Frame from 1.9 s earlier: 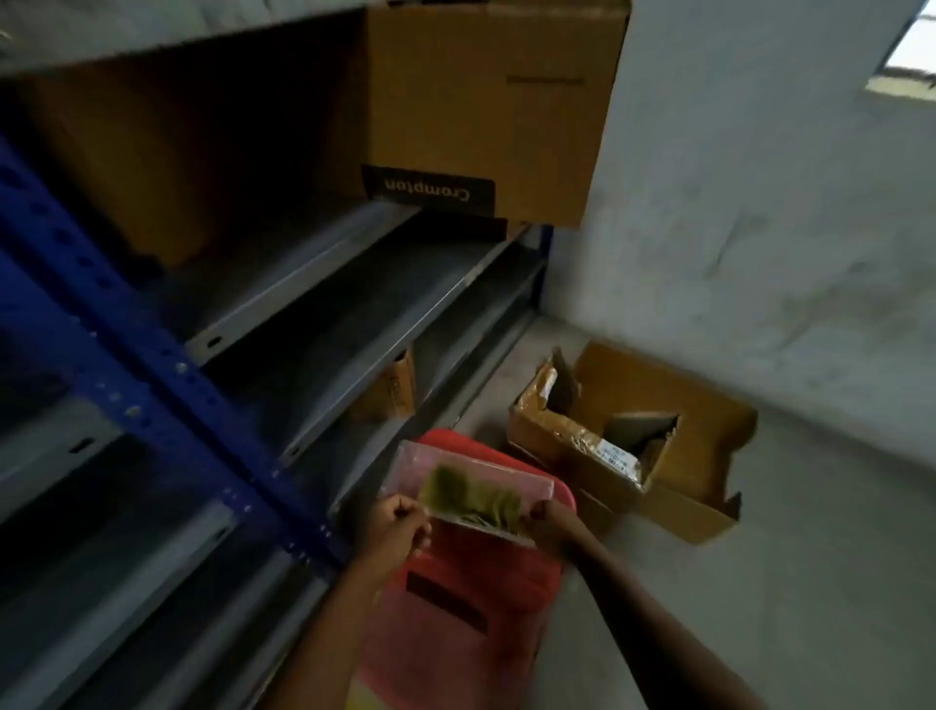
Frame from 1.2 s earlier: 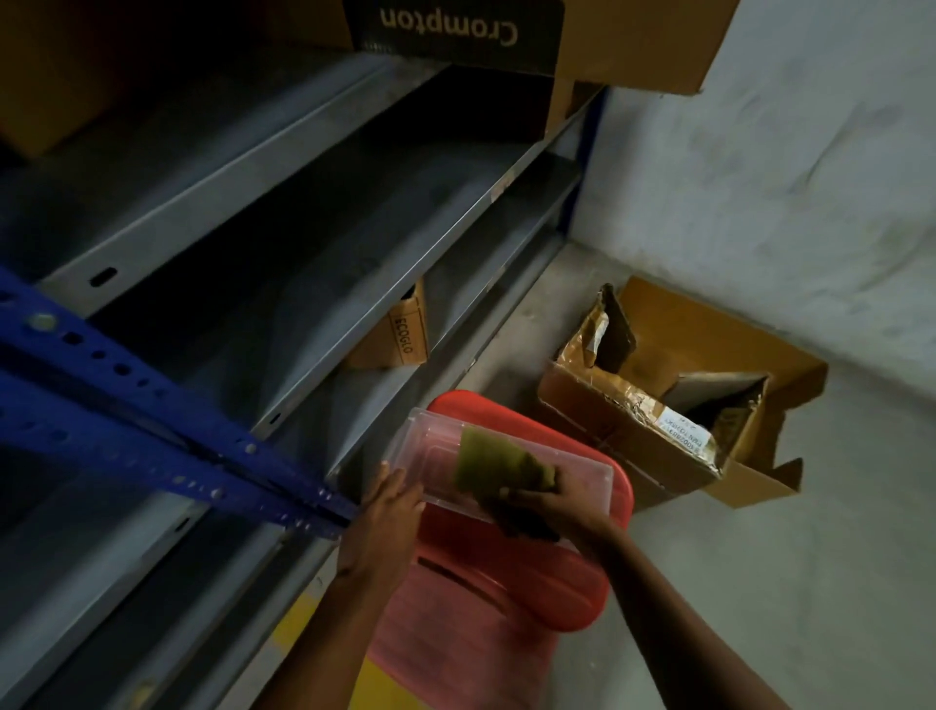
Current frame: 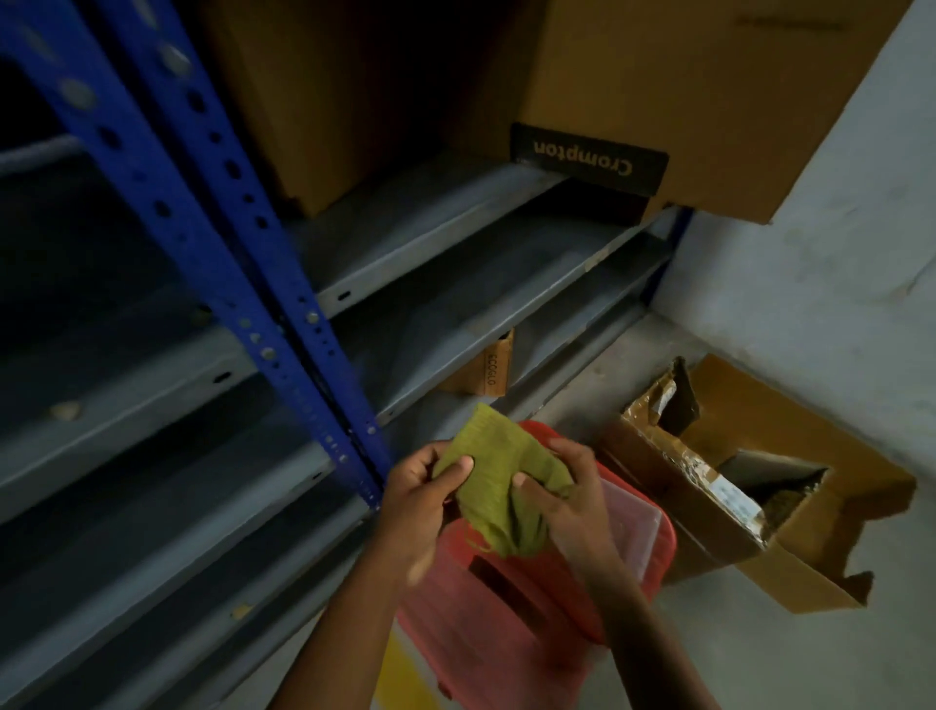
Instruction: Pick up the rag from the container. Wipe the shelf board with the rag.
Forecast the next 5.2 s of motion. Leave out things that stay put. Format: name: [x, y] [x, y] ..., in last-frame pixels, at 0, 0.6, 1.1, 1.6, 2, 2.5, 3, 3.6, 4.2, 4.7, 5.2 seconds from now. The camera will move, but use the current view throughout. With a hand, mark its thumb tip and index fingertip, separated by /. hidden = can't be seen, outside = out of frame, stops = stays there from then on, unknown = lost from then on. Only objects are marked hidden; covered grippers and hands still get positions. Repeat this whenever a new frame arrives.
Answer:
green cloth rag: [502, 476] [342, 484] [157, 434] [67, 348] [91, 261] [90, 314] [108, 323] [121, 285] [66, 397] [44, 387] outside
left hand: [468, 461]/[476, 454] [196, 486]/[241, 476] [29, 542]/outside [55, 547]/[36, 460] [34, 530]/[39, 459] [56, 563]/[41, 459] [19, 526]/[1, 434] [14, 525]/outside outside outside outside
right hand: [518, 475]/[542, 440] [397, 454]/[371, 443] [244, 390]/[250, 381] [150, 344]/[150, 328] [146, 270]/[118, 236] [148, 321]/[135, 304] [187, 336]/[138, 304] [176, 307]/[160, 281] [158, 382]/[78, 389] [116, 361]/[74, 344] [19, 359]/outside

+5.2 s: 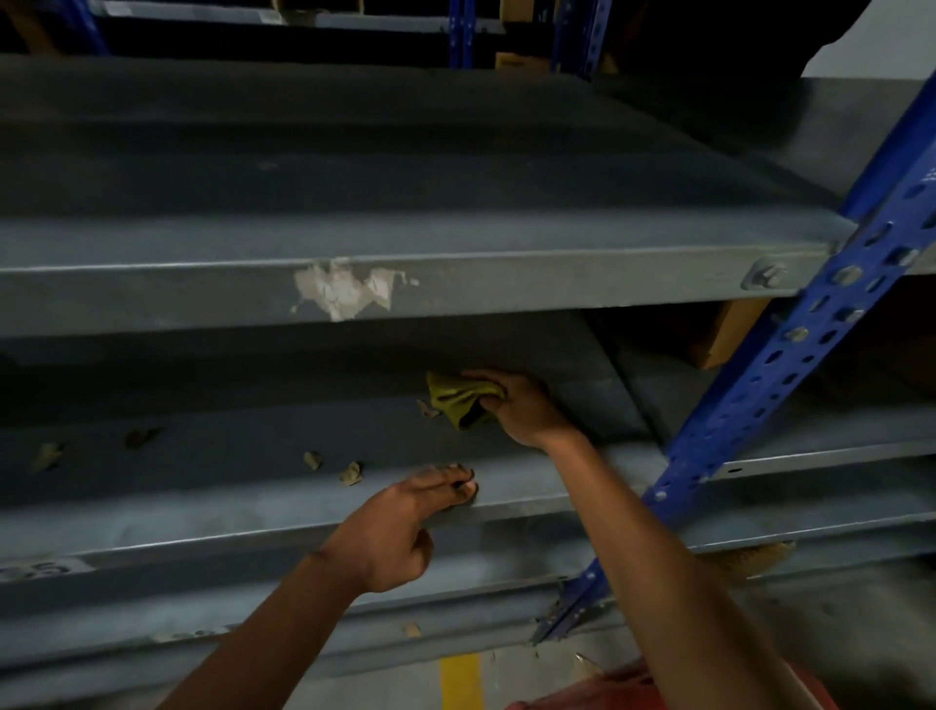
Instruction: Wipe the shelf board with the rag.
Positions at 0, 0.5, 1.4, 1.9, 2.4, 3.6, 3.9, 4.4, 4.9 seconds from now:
green cloth rag: [461, 397] [476, 411] [495, 406] [534, 443] [491, 441] [434, 455] [432, 453] [393, 444] [380, 440]
left hand: [424, 529]/[474, 474] [419, 528]/[475, 473] [416, 538]/[476, 473] [414, 539]/[474, 475] [415, 540]/[476, 475] [410, 560]/[470, 497] [325, 593]/[337, 506] [300, 627]/[323, 515] [215, 607]/[231, 511]
right hand: [480, 400]/[465, 372] [489, 435]/[458, 384] [500, 412]/[482, 399] [551, 450]/[521, 409] [481, 418]/[485, 394] [430, 468]/[407, 437] [426, 463]/[400, 421] [396, 439]/[372, 407] [396, 440]/[374, 421]

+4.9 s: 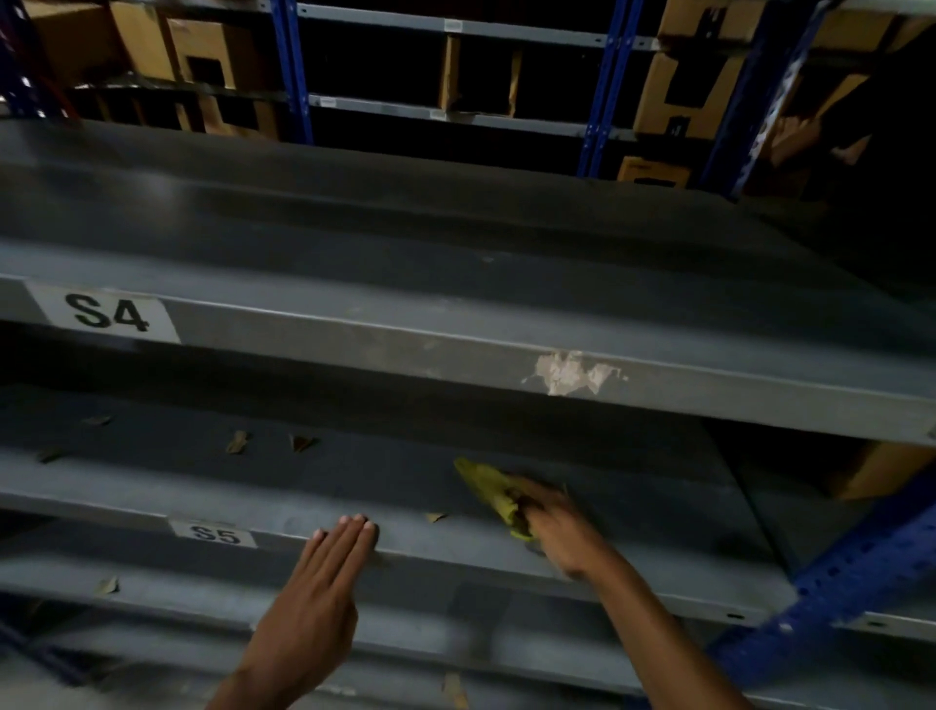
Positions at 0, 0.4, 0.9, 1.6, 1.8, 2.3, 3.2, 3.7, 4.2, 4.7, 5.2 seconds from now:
green cloth rag: [500, 495] [474, 534] [485, 483] [439, 497] [425, 517] [405, 504] [349, 494] [312, 460] [292, 468] [279, 438] [226, 494]
left hand: [343, 611]/[370, 527] [334, 604]/[369, 522] [339, 606]/[370, 522] [269, 583]/[305, 517] [274, 584]/[304, 513] [242, 578]/[280, 518] [152, 566]/[207, 522] [170, 559]/[205, 494] [171, 554]/[203, 489] [127, 543]/[152, 479] [118, 534]/[148, 474]
right hand: [515, 498]/[497, 476] [477, 526]/[458, 500] [469, 485]/[463, 447] [430, 499]/[417, 458] [418, 519]/[403, 479] [393, 504]/[384, 465] [330, 508]/[324, 460] [297, 457]/[293, 426] [287, 456]/[277, 434] [288, 431]/[274, 414] [237, 484]/[219, 471]

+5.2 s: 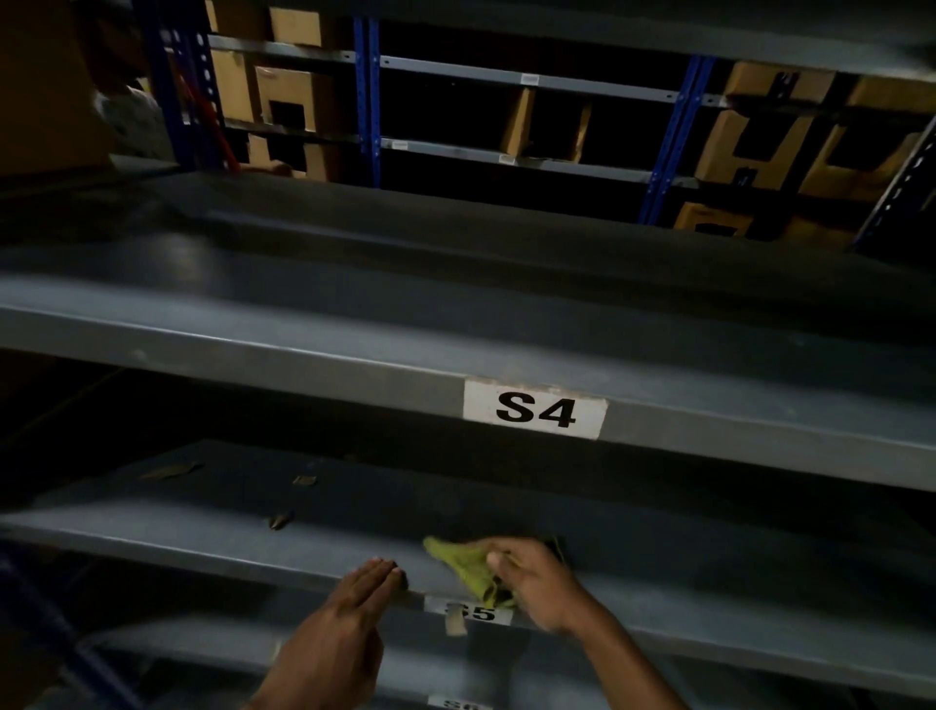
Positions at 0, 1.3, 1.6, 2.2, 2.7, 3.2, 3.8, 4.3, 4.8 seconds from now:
green cloth rag: [475, 567] [403, 498] [375, 489] [359, 514] [386, 528] [331, 494] [321, 520] [314, 501] [292, 534]
left hand: [378, 612]/[402, 547] [270, 705]/[332, 590] [305, 673]/[329, 612] [293, 637]/[338, 563] [164, 604]/[195, 518] [158, 628]/[212, 523] [176, 599]/[203, 521] [182, 642]/[209, 549] [184, 617]/[188, 528]
right hand: [484, 556]/[464, 542] [397, 486]/[398, 465] [350, 488]/[346, 443] [371, 503]/[349, 487] [382, 520]/[373, 499] [335, 478]/[326, 469] [317, 506]/[309, 488] [308, 483]/[299, 466] [284, 533]/[265, 518]

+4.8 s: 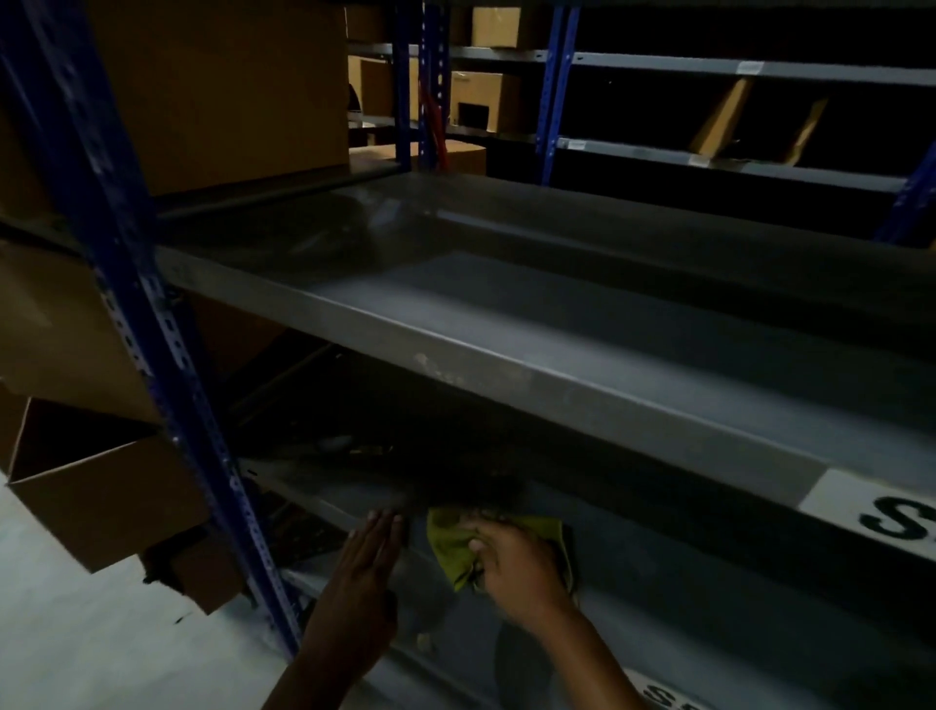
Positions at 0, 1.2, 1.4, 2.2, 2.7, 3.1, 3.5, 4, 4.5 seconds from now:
green cloth rag: [480, 546] [432, 474] [424, 469] [393, 465] [447, 505] [438, 507] [424, 529] [420, 512] [367, 500]
left hand: [379, 597]/[390, 513] [392, 595]/[397, 518] [394, 653]/[414, 550] [344, 584]/[375, 507] [348, 595]/[380, 519] [332, 582]/[359, 501] [333, 580]/[364, 507] [399, 500]/[400, 512] [382, 472]/[376, 467]
right hand: [473, 542]/[456, 522] [423, 461]/[417, 447] [412, 461]/[406, 434] [369, 461]/[353, 450] [411, 526]/[409, 514] [431, 498]/[412, 476] [391, 537]/[393, 488] [391, 546]/[412, 470] [448, 577]/[486, 508]

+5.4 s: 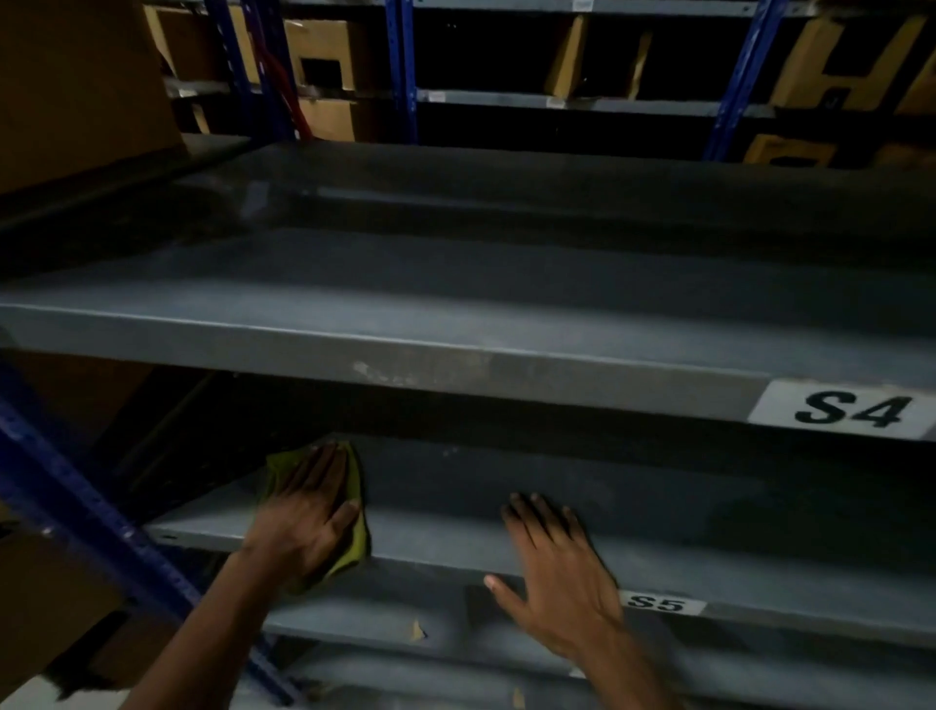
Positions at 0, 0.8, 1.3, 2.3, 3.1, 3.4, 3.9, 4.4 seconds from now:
green cloth rag: [322, 509] [381, 520] [444, 512] [479, 523] [530, 516] [536, 536] [574, 519] [605, 547]
left hand: [353, 498]/[336, 449] [410, 505]/[404, 452] [479, 492]/[468, 443] [518, 513]/[505, 458] [571, 501]/[557, 445] [569, 525]/[550, 464] [615, 503]/[593, 447] [644, 541]/[616, 474]
right hand: [487, 579]/[510, 514] [530, 577]/[555, 500] [529, 576]/[553, 502] [534, 578]/[555, 504] [591, 585]/[611, 521] [626, 586]/[634, 520] [648, 597]/[656, 518] [757, 607]/[757, 542]

